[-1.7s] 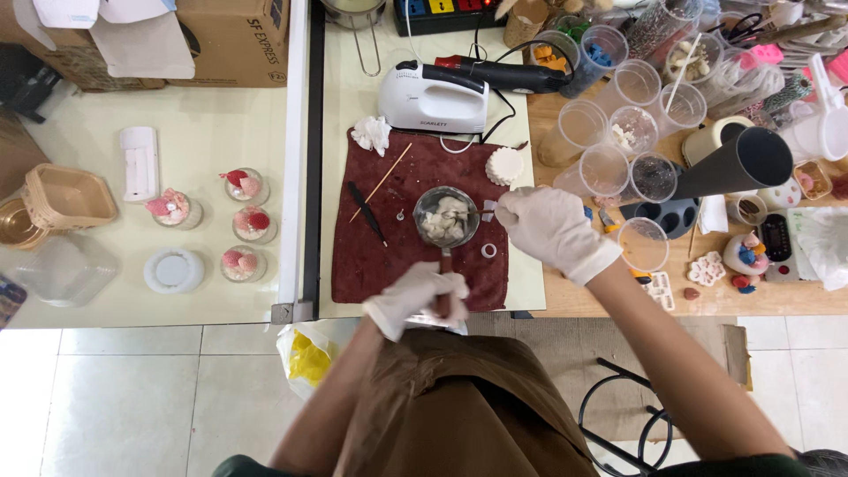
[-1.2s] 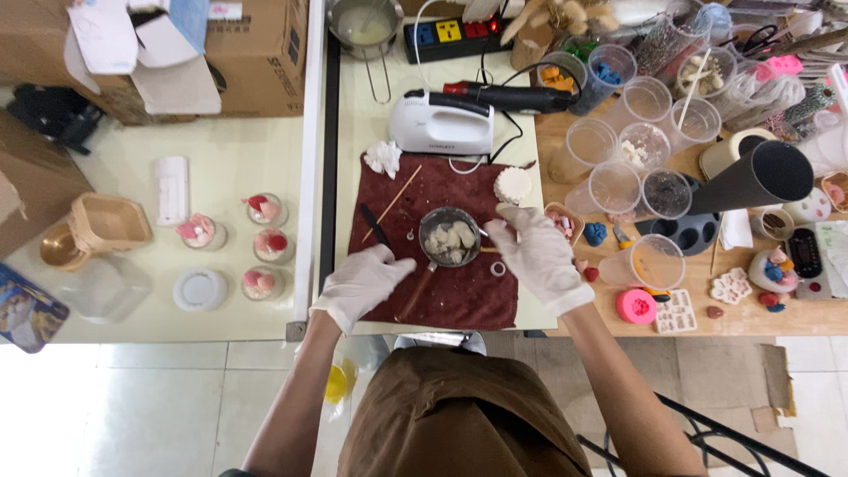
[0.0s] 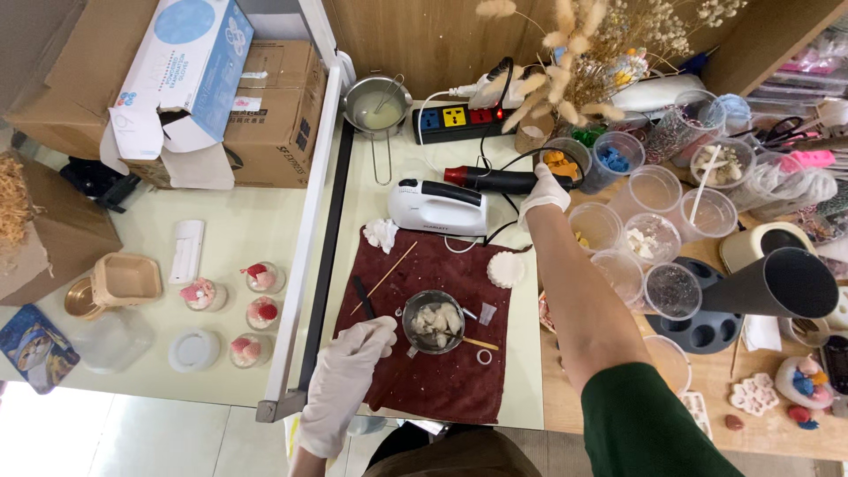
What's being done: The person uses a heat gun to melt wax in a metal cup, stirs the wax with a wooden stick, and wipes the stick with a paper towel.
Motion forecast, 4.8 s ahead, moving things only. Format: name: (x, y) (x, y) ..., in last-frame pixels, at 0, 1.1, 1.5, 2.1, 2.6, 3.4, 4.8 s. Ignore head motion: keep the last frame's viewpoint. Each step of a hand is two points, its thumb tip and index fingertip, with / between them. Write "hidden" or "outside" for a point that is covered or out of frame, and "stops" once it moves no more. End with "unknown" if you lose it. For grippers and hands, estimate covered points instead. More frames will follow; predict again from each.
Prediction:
black heat gun with red nozzle: (506, 180) (455, 264) (413, 269) (307, 292) (276, 317) (296, 330) (292, 312)
flat wooden stirring stick: (480, 343) (480, 343) (480, 343) (480, 343) (452, 337) (443, 323) (439, 327)
left hand: (386, 334)/(393, 327) (468, 312)/(452, 269) (445, 328)/(410, 251) (339, 325)/(333, 297) (307, 338)/(301, 293) (331, 342)/(315, 300) (326, 326)/(317, 284)
right hand: (545, 161)/(544, 182) (450, 218)/(453, 175) (390, 226)/(412, 161) (479, 346)/(500, 323) (440, 357)/(436, 341) (446, 341)/(438, 334) (435, 329)/(448, 346)

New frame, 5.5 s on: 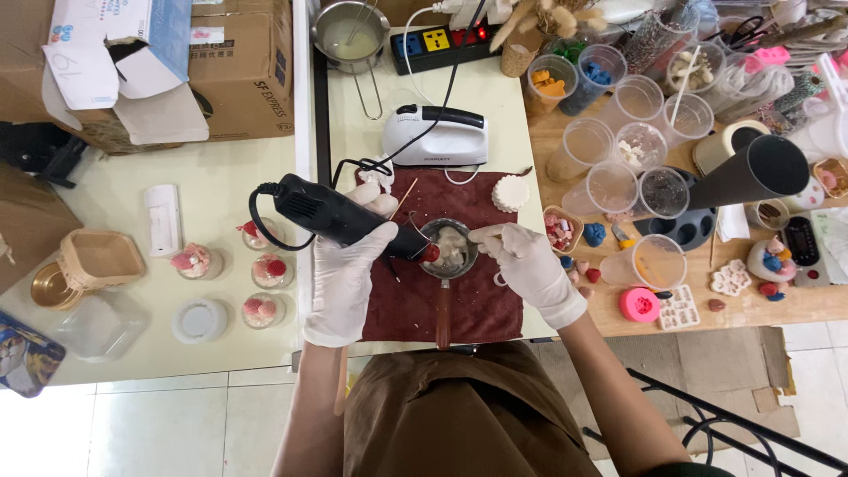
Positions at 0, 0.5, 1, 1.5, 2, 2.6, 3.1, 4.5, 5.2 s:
right hand: (488, 241)/(478, 236) (486, 240)/(488, 246) (491, 235)/(481, 233) (480, 268)/(465, 254) (472, 236)/(464, 239) (479, 226)/(471, 226) (484, 229)/(475, 230) (481, 251)/(479, 255) (479, 245)/(475, 247)

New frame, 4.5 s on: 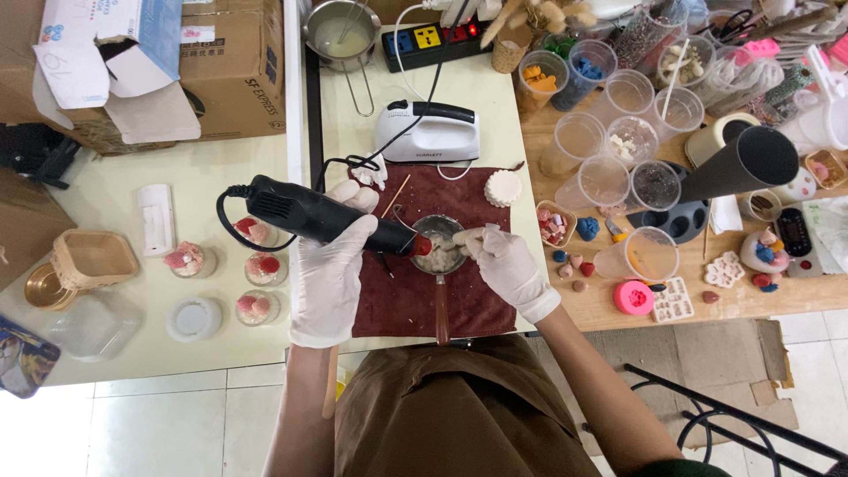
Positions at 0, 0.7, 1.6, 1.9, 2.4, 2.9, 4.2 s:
flat wooden stirring stick: (458, 245) (463, 239) (454, 238) (458, 247) (468, 236) (456, 241) (466, 228)
right hand: (475, 243)/(473, 247) (473, 237)/(469, 240) (460, 236)/(466, 248) (466, 238)/(460, 242) (474, 228)/(465, 232) (460, 238)/(452, 241) (479, 225)/(470, 223)

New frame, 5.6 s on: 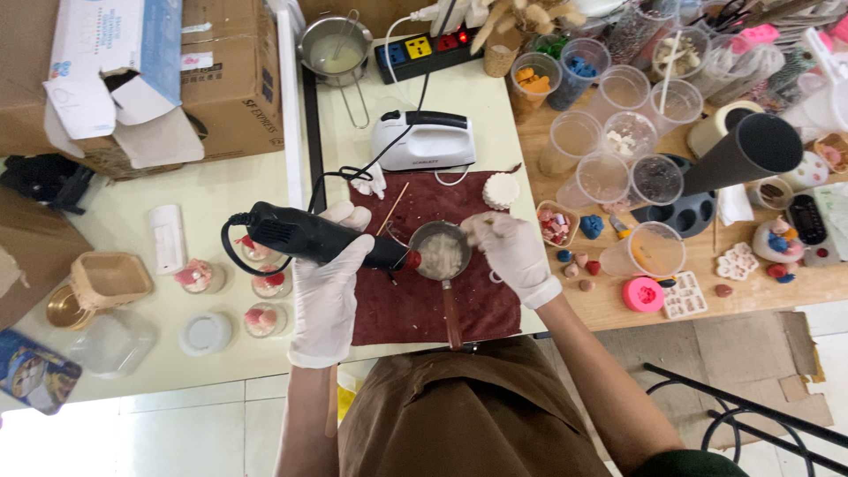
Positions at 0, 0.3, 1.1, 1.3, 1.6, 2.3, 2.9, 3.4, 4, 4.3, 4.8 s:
flat wooden stirring stick: (473, 233) (472, 247) (463, 245) (460, 244) (471, 233) (448, 248) (459, 234) (453, 235) (457, 243) (450, 240) (448, 240)
right hand: (474, 224)/(464, 231) (480, 230)/(469, 238) (470, 232)/(464, 235) (468, 232)/(457, 237) (474, 223)/(466, 229) (462, 238)/(448, 238) (469, 222)/(460, 225) (469, 237)/(450, 228) (466, 241)/(454, 246) (461, 232)/(452, 229) (455, 230)/(462, 247)

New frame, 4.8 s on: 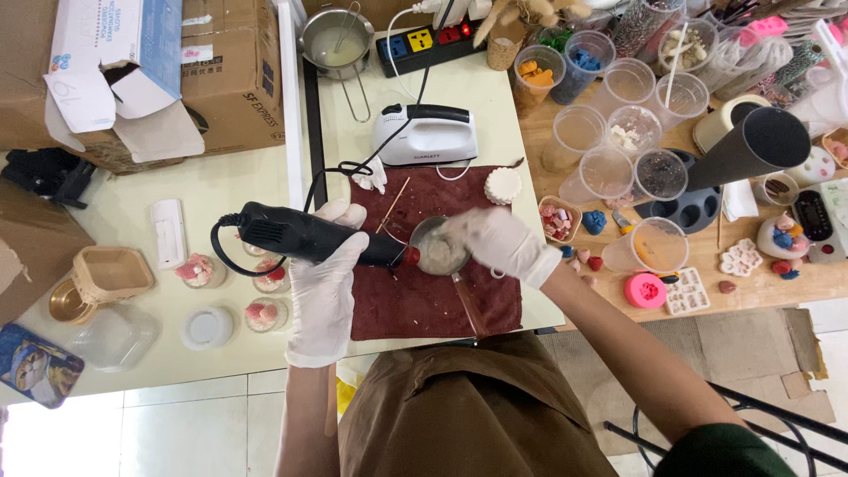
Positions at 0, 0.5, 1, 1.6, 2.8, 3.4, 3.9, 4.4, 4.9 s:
flat wooden stirring stick: (447, 238) (443, 246) (445, 250) (473, 230) (460, 247) (462, 242) (464, 240) (466, 238) (462, 249)
right hand: (454, 229)/(461, 245) (458, 246)/(448, 249) (452, 249)/(445, 254) (482, 228)/(470, 231) (471, 230)/(460, 238) (472, 226)/(461, 238) (471, 231)/(460, 231) (473, 224)/(461, 234) (474, 231)/(462, 241)

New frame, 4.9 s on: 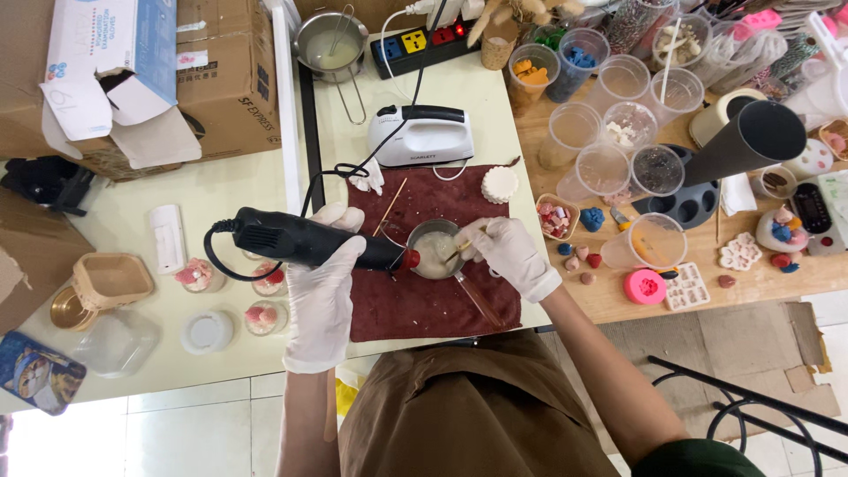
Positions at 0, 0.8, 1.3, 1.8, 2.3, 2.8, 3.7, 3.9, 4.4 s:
flat wooden stirring stick: (460, 250) (452, 246) (457, 239) (457, 248) (465, 232) (453, 248) (454, 248) (451, 250) (468, 233)
right hand: (471, 233)/(460, 243) (459, 235)/(449, 245) (469, 223)/(456, 233) (468, 229)/(459, 241) (466, 218)/(456, 224) (463, 226)/(452, 240) (463, 227)/(453, 242) (460, 230)/(452, 239) (469, 222)/(461, 230)

